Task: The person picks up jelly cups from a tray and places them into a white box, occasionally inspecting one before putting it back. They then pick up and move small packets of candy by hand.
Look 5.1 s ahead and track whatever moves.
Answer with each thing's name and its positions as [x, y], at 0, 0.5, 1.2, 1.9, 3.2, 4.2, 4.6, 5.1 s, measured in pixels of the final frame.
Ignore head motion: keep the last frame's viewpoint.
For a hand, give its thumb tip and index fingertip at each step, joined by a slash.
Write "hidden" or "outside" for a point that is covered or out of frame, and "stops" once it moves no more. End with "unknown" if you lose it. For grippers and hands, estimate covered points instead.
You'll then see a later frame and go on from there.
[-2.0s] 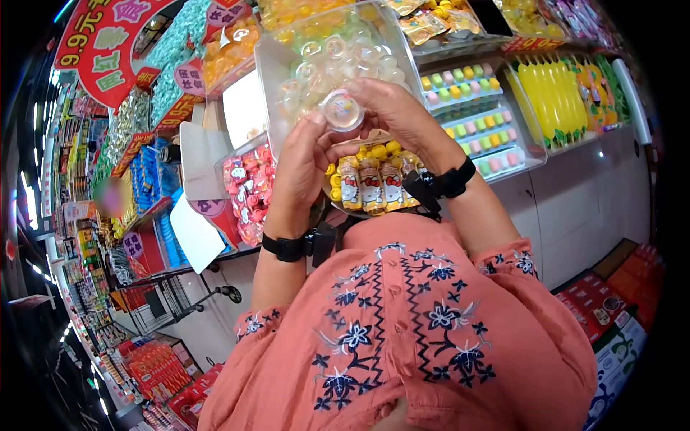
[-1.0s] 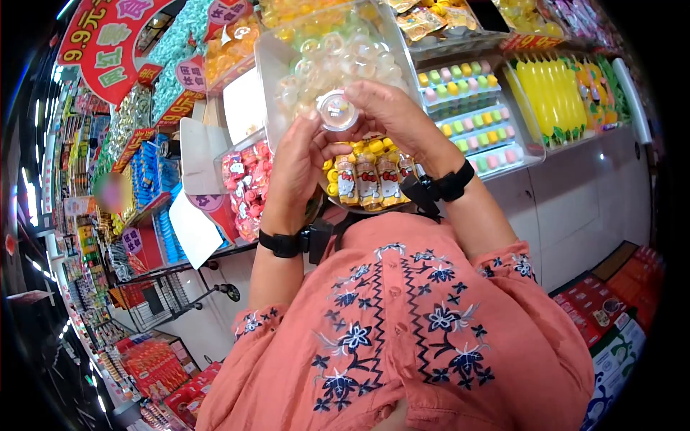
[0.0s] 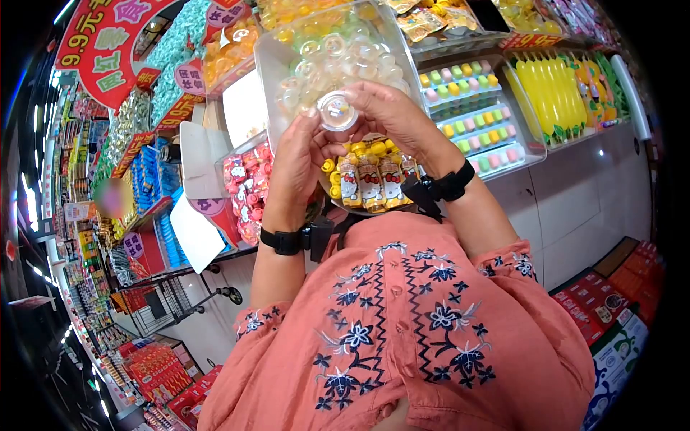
clear jelly cup: [337, 111] [341, 104] [373, 79] [361, 94] [261, 123] [295, 118] hidden hidden
clear jelly cup: hidden hidden hidden hidden [236, 129] [227, 125] [228, 125] [236, 110]
left hand: [311, 110]/[333, 107] [317, 113]/[325, 107] [305, 91]/[300, 81] [326, 113]/[325, 93] [228, 143]/[242, 126] [225, 136]/[232, 116] [224, 134]/[233, 118] [233, 110]/[241, 104]
right hand: [350, 92]/[340, 101] [348, 102]/[339, 95] [375, 70]/[366, 70] [358, 91]/[354, 87] [258, 130]/[266, 113] [298, 117]/[298, 104] [253, 118]/[246, 108] [244, 130]/[232, 121]

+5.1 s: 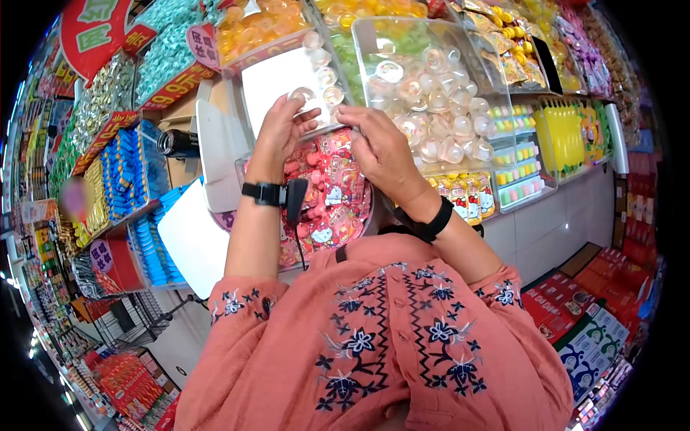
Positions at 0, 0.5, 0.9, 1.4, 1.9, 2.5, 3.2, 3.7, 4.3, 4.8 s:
clear jelly cup: [302, 98] [328, 75] stops
clear jelly cup: hidden hidden hidden hidden [407, 133] [407, 131] [350, 129] [333, 96] stops
left hand: [301, 97]/[307, 92] [325, 79]/[326, 57] [326, 85]/[314, 72] [325, 75]/[306, 63] [328, 131]/[319, 121] [369, 135]/[379, 128] [328, 122]/[353, 118] [330, 98]/[316, 93] [331, 98]/[318, 88] [319, 121]/[316, 115]
right hand: [361, 136]/[347, 119] [363, 136]/[351, 122] [364, 137]/[353, 124] [367, 136]/[355, 123] [407, 146]/[406, 113] [397, 155]/[414, 109] [383, 139]/[397, 98] [411, 134]/[414, 115] [411, 137]/[412, 123] [405, 144]/[405, 132]

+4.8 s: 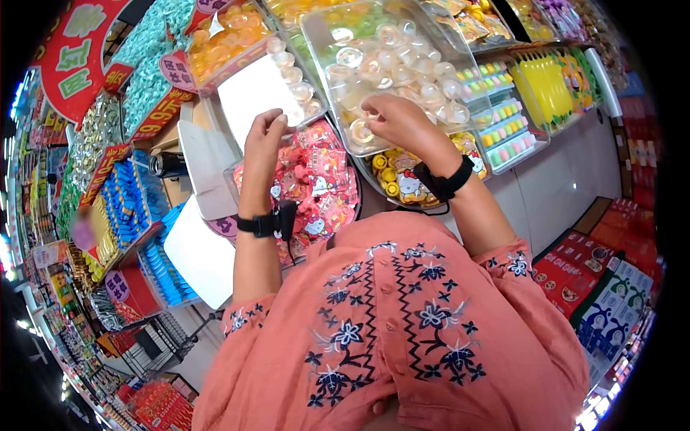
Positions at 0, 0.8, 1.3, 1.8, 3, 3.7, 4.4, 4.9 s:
clear jelly cup: hidden hidden [374, 97] [341, 105] [311, 103] stops
left hand: [283, 116]/[283, 112] [310, 143]/[312, 136] [315, 139]/[318, 132] [347, 133]/[327, 94] [316, 100]/[298, 97] [309, 110]/[300, 100] [307, 142]/[301, 134] [320, 151]/[317, 142]
right hand: [371, 120]/[370, 109] [368, 105]/[366, 92] [368, 104]/[363, 81] [361, 95]/[347, 108] [375, 100]/[369, 109] [371, 104]/[366, 111] [381, 127]/[382, 110] [373, 132]/[373, 122]

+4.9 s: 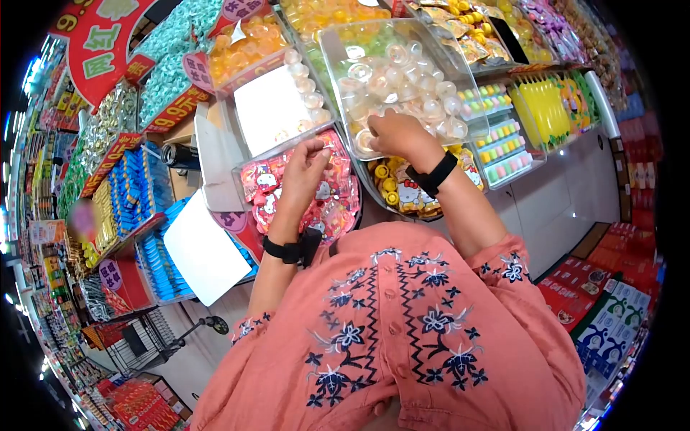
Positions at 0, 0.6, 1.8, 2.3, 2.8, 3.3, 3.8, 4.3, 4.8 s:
clear jelly cup: hidden hidden [349, 110] [329, 117] [277, 107] [301, 122] stops
left hand: [327, 152]/[325, 144] [328, 151]/[327, 147] [342, 130]/[330, 108] [337, 131]/[319, 97] [292, 101]/[283, 94] [309, 127]/[298, 115] [303, 127]/[301, 111] [290, 114]/[285, 106] [333, 149]/[328, 136]
right hand: [378, 140]/[378, 131] [377, 138]/[379, 129] [363, 96]/[346, 104] [341, 99]/[336, 107] [336, 95]/[327, 91] [365, 105]/[356, 104] [370, 108]/[362, 106] [405, 115]/[407, 107] [406, 133]/[405, 118]

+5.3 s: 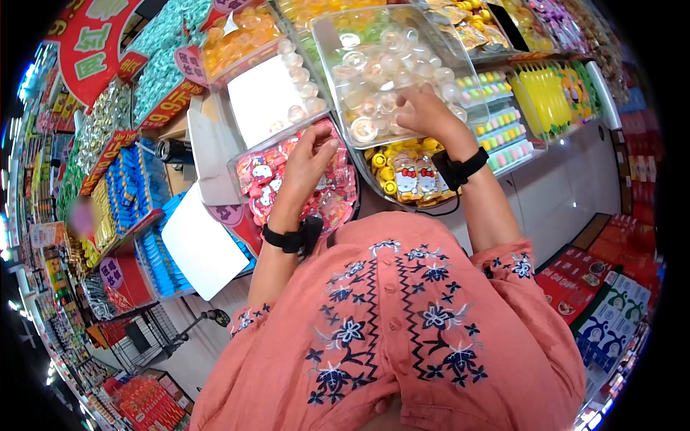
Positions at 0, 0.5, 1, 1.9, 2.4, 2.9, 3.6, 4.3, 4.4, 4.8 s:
clear jelly cup: [399, 116] [372, 93] [315, 108] [276, 124] stops
left hand: [334, 141]/[332, 131] [332, 113]/[331, 100] [324, 115]/[310, 94] [279, 122]/[270, 118] [279, 120]/[269, 115] [280, 118]/[274, 116] [278, 118]/[274, 117] [273, 112]/[258, 107] [270, 108]/[257, 103] [311, 94]/[300, 78]
right hand: [403, 116]/[403, 101] [389, 71]/[370, 75] [336, 89]/[328, 102] [372, 92]/[361, 104] [377, 94]/[366, 106] [377, 92]/[366, 105] [407, 82]/[396, 89] [428, 80]/[418, 87] [437, 78]/[427, 83] [461, 80]/[458, 69]

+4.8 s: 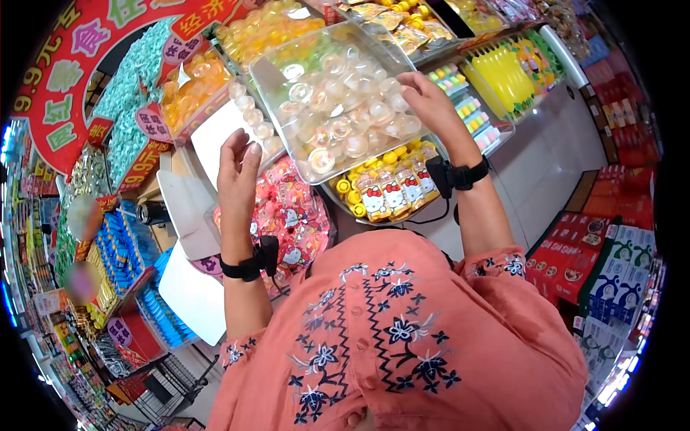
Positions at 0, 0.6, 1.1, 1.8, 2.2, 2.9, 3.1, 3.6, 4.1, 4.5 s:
clear jelly cup: hidden hidden hidden hidden [353, 106] [346, 102] [332, 106] [301, 128] [295, 140] [298, 141]
left hand: [255, 146]/[244, 130] [364, 136]/[348, 105] [358, 132]/[345, 112] [348, 124]/[337, 113] [350, 127]/[339, 114] [359, 126]/[334, 86] [348, 129]/[320, 91] [319, 146]/[289, 111] [286, 151]/[282, 128] [291, 152]/[286, 130]
right hand: [403, 90]/[399, 79] [379, 112]/[384, 92] [371, 120]/[368, 101] [362, 114]/[358, 98] [354, 109]/[355, 97] [367, 90]/[342, 86] [352, 97]/[328, 95] [321, 106]/[301, 116] [311, 118]/[293, 131] [314, 119]/[297, 135]

